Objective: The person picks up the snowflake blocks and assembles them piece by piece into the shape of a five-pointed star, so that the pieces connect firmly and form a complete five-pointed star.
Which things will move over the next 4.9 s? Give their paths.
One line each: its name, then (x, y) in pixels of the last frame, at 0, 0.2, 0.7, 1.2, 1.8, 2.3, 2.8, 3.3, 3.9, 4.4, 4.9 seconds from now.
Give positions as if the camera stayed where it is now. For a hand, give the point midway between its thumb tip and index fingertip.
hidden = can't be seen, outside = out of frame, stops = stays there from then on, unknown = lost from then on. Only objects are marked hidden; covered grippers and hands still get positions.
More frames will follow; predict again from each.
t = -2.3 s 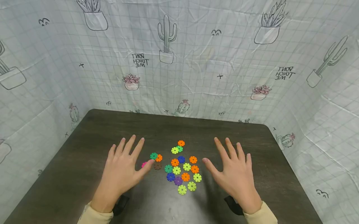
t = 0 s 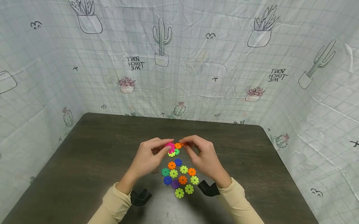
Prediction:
orange snowflake block: (181, 144) (182, 146) (181, 148) (179, 150) (174, 148) (172, 147) (172, 145) (174, 145) (174, 143) (177, 145) (178, 145)
orange snowflake block: (178, 146) (178, 146) (178, 146) (178, 146) (178, 146) (178, 146) (179, 147) (189, 156) (183, 147) (180, 150) (181, 151)
left hand: (179, 145) (179, 145) (180, 150) (178, 151) (173, 149) (172, 148) (171, 147) (175, 146) (176, 146) (178, 147) (179, 147)
right hand: (187, 145) (188, 146) (188, 148) (187, 150) (181, 146) (183, 145) (184, 149) (194, 157) (191, 148) (188, 150) (189, 151)

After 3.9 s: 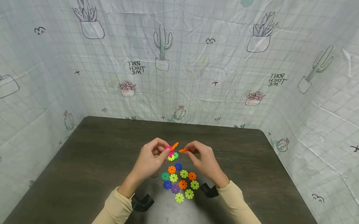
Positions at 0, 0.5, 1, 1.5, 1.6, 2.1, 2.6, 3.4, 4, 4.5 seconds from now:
pink snowflake block: (170, 151) (172, 152) (173, 153) (173, 154) (173, 154) (174, 151) (141, 138) (130, 149) (120, 158) (120, 158)
orange snowflake block: (174, 146) (177, 148) (179, 149) (179, 149) (178, 150) (180, 147) (146, 134) (121, 150) stops
orange snowflake block: (183, 151) (180, 153) (182, 155) (182, 155) (181, 155) (182, 153) (149, 138) (125, 152) stops
teal snowflake block: hidden hidden hidden hidden hidden hidden (150, 164) (150, 164) (150, 163) (159, 155)
left hand: (176, 149) (178, 150) (179, 151) (179, 152) (179, 152) (180, 150) (149, 136) (124, 149) (160, 163) (167, 155)
right hand: (191, 152) (188, 154) (189, 155) (188, 156) (187, 156) (188, 154) (193, 152) (194, 172) (191, 175) (192, 167)

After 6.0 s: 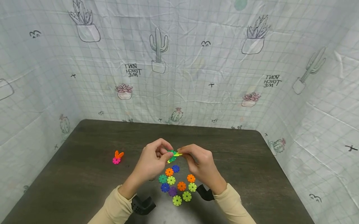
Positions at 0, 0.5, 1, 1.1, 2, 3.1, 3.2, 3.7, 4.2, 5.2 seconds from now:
teal snowflake block: (174, 154) (170, 152) (166, 149) (166, 150) (162, 147) (162, 149) (162, 148) (163, 151) (163, 153) (137, 157)
neon yellow snowflake block: (178, 154) (176, 151) (173, 148) (173, 149) (167, 143) (168, 144) (168, 144) (168, 146) (168, 148) (142, 152)
blue snowflake block: (176, 169) (176, 169) (176, 169) (174, 169) (171, 149) (168, 149) (168, 149) (168, 153) (167, 155) (140, 158)
left hand: (179, 152) (175, 150) (172, 148) (172, 148) (169, 144) (169, 145) (169, 145) (170, 147) (170, 150) (145, 155)
right hand: (186, 153) (184, 147) (182, 163) (181, 166) (180, 150) (179, 151) (179, 151) (180, 152) (177, 156) (185, 152)

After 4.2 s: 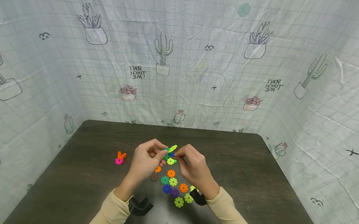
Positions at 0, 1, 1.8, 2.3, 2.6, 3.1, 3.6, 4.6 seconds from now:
teal snowflake block: (168, 153) (141, 157) (120, 168) (116, 169) stops
neon yellow snowflake block: (173, 148) (146, 153) (122, 165) stops
blue snowflake block: (172, 155) (144, 158) (123, 170) stops
brown snowflake block: (154, 177) (154, 177) (154, 177) (154, 177) hidden hidden hidden (175, 145)
neon yellow snowflake block: (171, 161) (171, 161) (171, 161) (171, 161) (171, 161) (170, 160) (173, 158) (182, 143)
left hand: (174, 151) (148, 156) (124, 162) (160, 171) (164, 177) (164, 178) (165, 169) (181, 143)
right hand: (181, 156) (189, 153) (187, 150) (178, 150) (174, 157) (177, 160) (180, 158) (191, 144)

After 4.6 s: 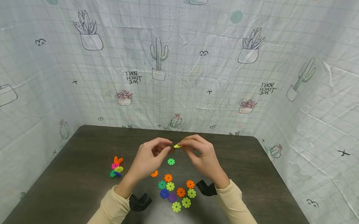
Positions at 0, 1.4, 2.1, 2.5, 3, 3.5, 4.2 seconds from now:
brown snowflake block: (171, 148) (170, 158) (166, 154) (162, 153) (165, 153) (165, 152) (166, 150)
neon yellow snowflake block: (177, 146) (174, 153) (170, 152) (167, 150) (169, 150) (170, 149) (170, 147)
bright green snowflake block: (171, 162) (171, 162) (171, 162) (171, 162) (170, 161) (173, 162) (174, 152)
left hand: (177, 147) (174, 153) (170, 152) (167, 152) (169, 152) (170, 151) (171, 149)
right hand: (187, 147) (184, 151) (178, 149) (176, 144) (175, 162) (178, 162) (181, 153)

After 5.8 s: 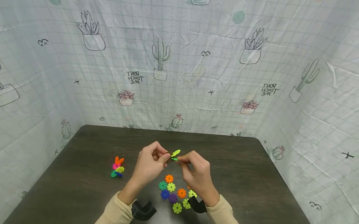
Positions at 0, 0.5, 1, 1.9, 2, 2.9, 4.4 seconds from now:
brown snowflake block: (171, 157) (172, 157) (167, 155) (127, 177) (126, 177) (123, 178) (123, 178)
neon yellow snowflake block: (176, 152) (177, 153) (171, 152) (130, 174) (132, 174) (129, 174) (129, 174)
bright green snowflake block: (175, 159) (176, 159) (172, 158) (129, 179) stops
orange snowflake block: (155, 174) (155, 174) (155, 174) (155, 174) (155, 174) (156, 175) (174, 159)
orange snowflake block: (190, 185) (190, 185) (190, 185) (190, 185) (192, 185) (194, 187) (182, 158)
left hand: (175, 155) (176, 156) (170, 155) (131, 167) (136, 162) (162, 174) (181, 156)
right hand: (184, 159) (184, 161) (184, 158) (199, 187) (198, 188) (200, 186) (189, 159)

